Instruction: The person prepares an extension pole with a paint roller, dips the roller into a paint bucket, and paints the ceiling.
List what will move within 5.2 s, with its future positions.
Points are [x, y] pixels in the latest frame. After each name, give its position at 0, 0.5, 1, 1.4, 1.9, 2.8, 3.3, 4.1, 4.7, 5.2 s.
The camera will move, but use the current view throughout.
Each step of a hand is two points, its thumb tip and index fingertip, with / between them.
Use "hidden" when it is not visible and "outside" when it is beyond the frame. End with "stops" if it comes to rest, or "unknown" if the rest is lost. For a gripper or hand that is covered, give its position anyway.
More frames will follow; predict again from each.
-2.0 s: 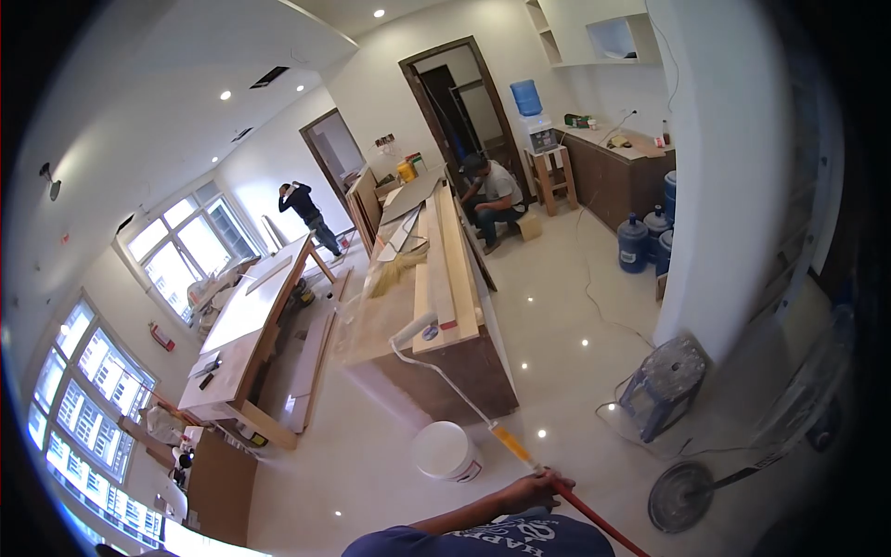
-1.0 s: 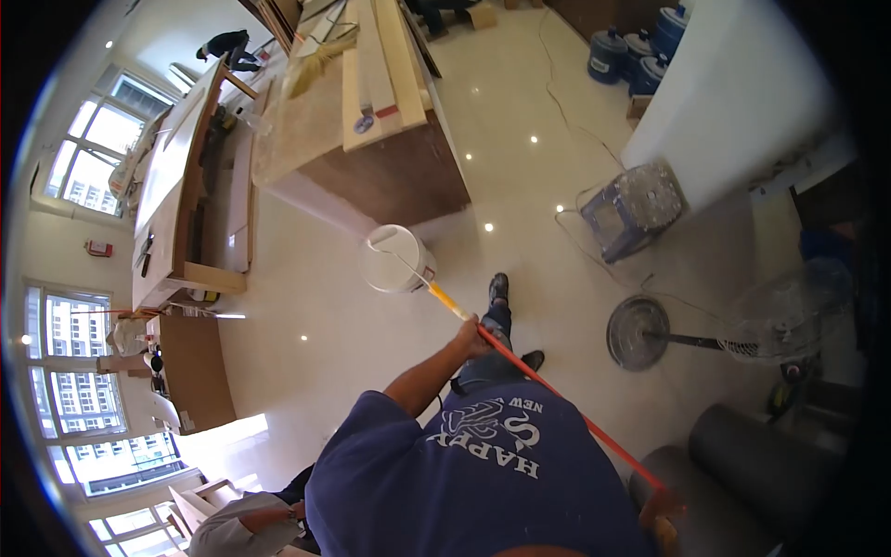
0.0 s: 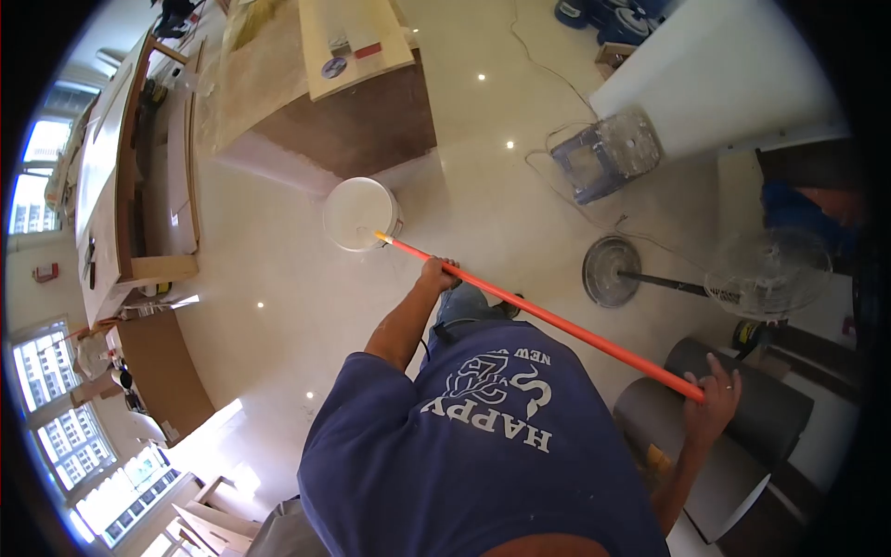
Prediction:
paint roller on red extension pole: [494, 290] [455, 268] [443, 265] [453, 268] [456, 276] [473, 285] [471, 284] [467, 286] [511, 308] [516, 308]
left hand: [438, 257]/[441, 259] [413, 237]/[415, 240] [415, 241]/[420, 240] [422, 245]/[427, 244] [425, 249]/[431, 248] [427, 252]/[435, 254] [427, 247]/[434, 253] [429, 241]/[433, 254] [450, 249]/[455, 264] [454, 249]/[462, 264]
right hand: [693, 381]/[704, 384] [608, 367]/[621, 342] [573, 359]/[583, 334] [589, 368]/[601, 344] [579, 370]/[587, 349] [595, 378]/[605, 357] [598, 383]/[609, 362] [591, 384]/[602, 365] [629, 385]/[649, 388] [652, 373]/[662, 387]

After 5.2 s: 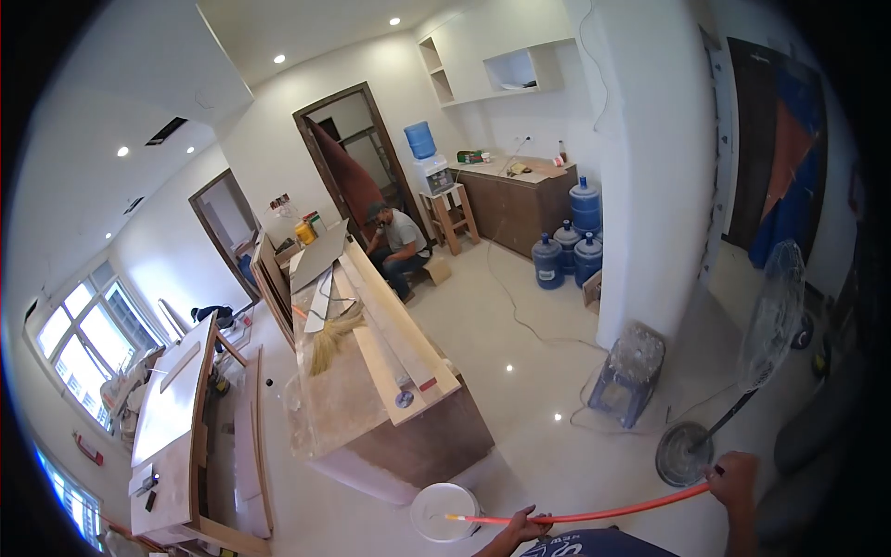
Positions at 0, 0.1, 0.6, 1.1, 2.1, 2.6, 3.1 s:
paint roller on red extension pole: [592, 515] [586, 515] [597, 516] [603, 518] [603, 508] [608, 508] [612, 509]
right hand: [701, 478]/[715, 477] [693, 478]/[706, 478] [705, 477]/[714, 479] [712, 475]/[721, 477] [699, 470]/[708, 471] [706, 466]/[716, 466] [711, 461]/[723, 462]

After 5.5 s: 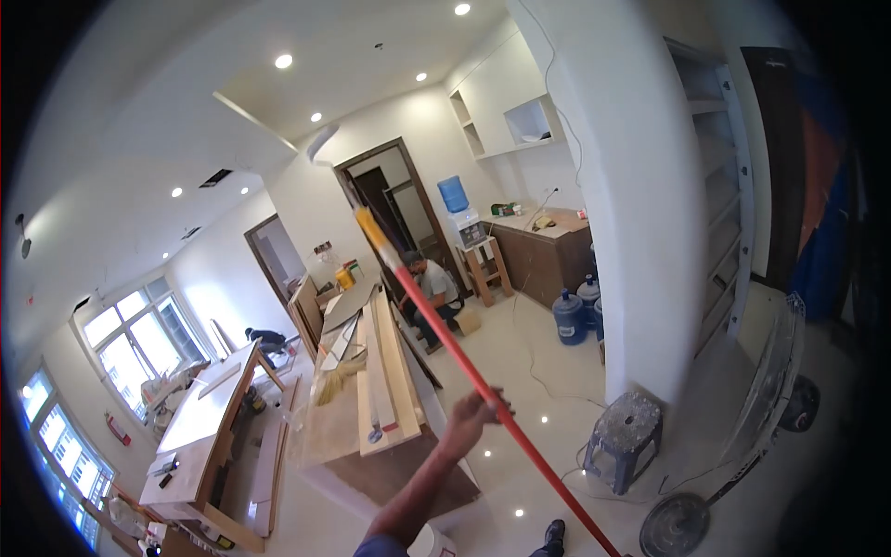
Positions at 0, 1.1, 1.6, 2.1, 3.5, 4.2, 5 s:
paint roller on red extension pole: [487, 395] [521, 150] [532, 152] [494, 144] [534, 158] [511, 158] [484, 160]
left hand: [495, 402]/[501, 389] [515, 124]/[514, 127] [526, 132]/[528, 136] [477, 123]/[479, 124] [544, 150]/[527, 137] [517, 154]/[505, 144] [486, 156]/[484, 151]
right hand: outside [609, 343]/[611, 346] [604, 307]/[608, 310] [560, 257]/[565, 257] [613, 336]/[620, 332] [584, 313]/[592, 311] [549, 284]/[557, 283]

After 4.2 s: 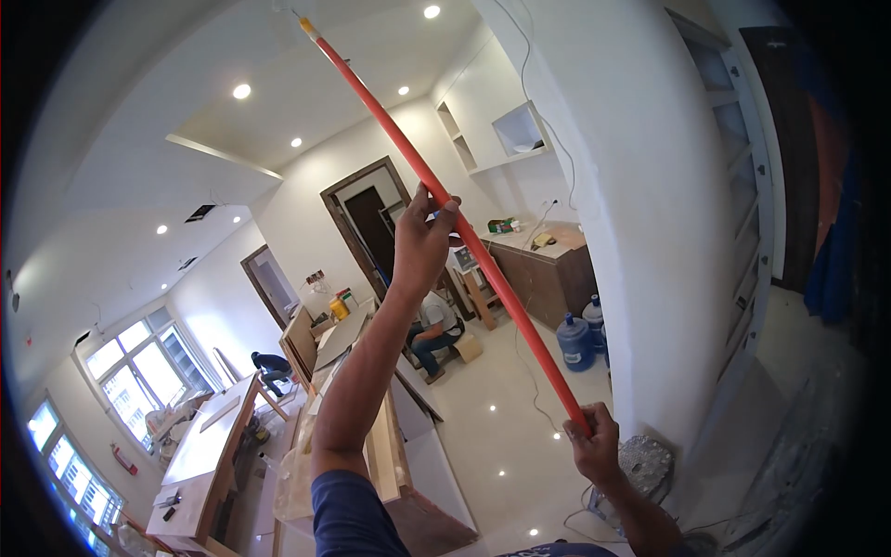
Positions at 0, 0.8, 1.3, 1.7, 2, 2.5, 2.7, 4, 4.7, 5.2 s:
paint roller on red extension pole: [448, 206] [418, 208] [459, 240] [465, 241] [461, 247] [446, 254] [444, 255] [400, 226] [395, 239] [414, 264]
left hand: [453, 201]/[441, 183] [422, 201]/[422, 192] [471, 251]/[439, 215] [480, 254]/[448, 217] [469, 257]/[436, 219] [457, 266]/[429, 229] [460, 275]/[432, 238] [390, 204]/[394, 194] [399, 241]/[394, 218] [424, 276]/[396, 241]
right hand: [565, 422]/[577, 417] [518, 380]/[530, 375] [565, 448]/[578, 440] [573, 459]/[587, 451] [570, 459]/[584, 450] [551, 464]/[565, 455] [552, 465]/[566, 456] [490, 386]/[501, 380] [499, 425]/[512, 417] [529, 473]/[542, 461]

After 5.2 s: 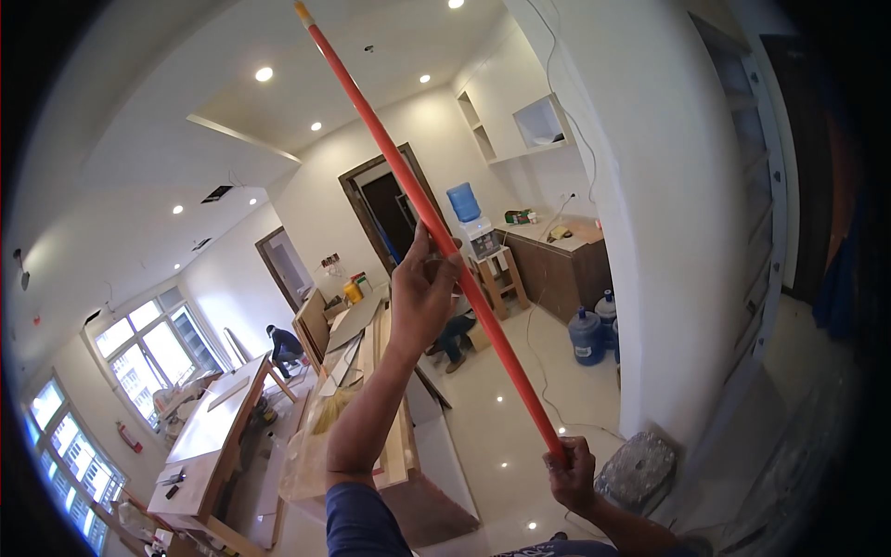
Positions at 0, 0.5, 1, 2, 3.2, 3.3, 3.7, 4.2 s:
paint roller on red extension pole: [445, 244] [437, 250] [424, 255] [411, 218] [468, 235] [471, 236] [489, 229] [472, 210]
left hand: [458, 255]/[430, 220] [449, 261]/[429, 228] [434, 260]/[421, 232] [407, 197]/[410, 195] [481, 246]/[456, 214] [486, 248]/[459, 216] [501, 236]/[489, 211] [466, 193]/[469, 188]
right hand: [544, 455]/[557, 444] [545, 458]/[558, 447] [527, 459]/[540, 447] [488, 366]/[499, 360] [563, 450]/[574, 440] [565, 453]/[575, 441] [579, 439]/[589, 428] [556, 386]/[566, 378]

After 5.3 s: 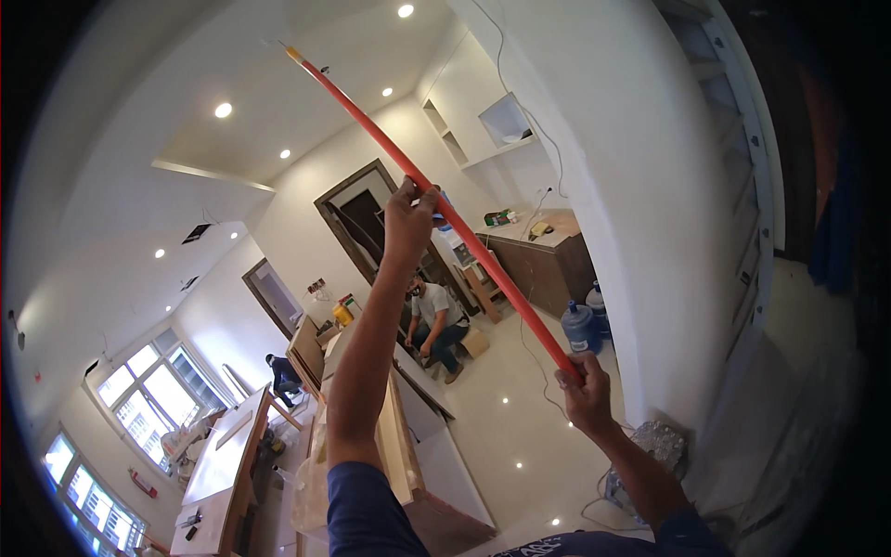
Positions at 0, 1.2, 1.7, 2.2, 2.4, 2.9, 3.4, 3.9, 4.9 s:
paint roller on red extension pole: [440, 203] [496, 209] [471, 193] [440, 184] [443, 185] [474, 177] [519, 175] [538, 176] [540, 174]
left hand: [434, 188]/[438, 186] [513, 218]/[488, 186] [462, 177]/[463, 173] [429, 163]/[431, 164] [431, 164]/[434, 165] [475, 172]/[468, 160] [542, 190]/[500, 161] [564, 185]/[522, 158] [565, 183]/[534, 163]
right hand: [557, 372]/[566, 363] [624, 425]/[630, 416] [592, 362]/[599, 356] [548, 314]/[552, 311] [550, 319]/[554, 315] [602, 359]/[607, 351] [654, 402]/[659, 393] [665, 400]/[669, 393] [664, 377]/[665, 371]

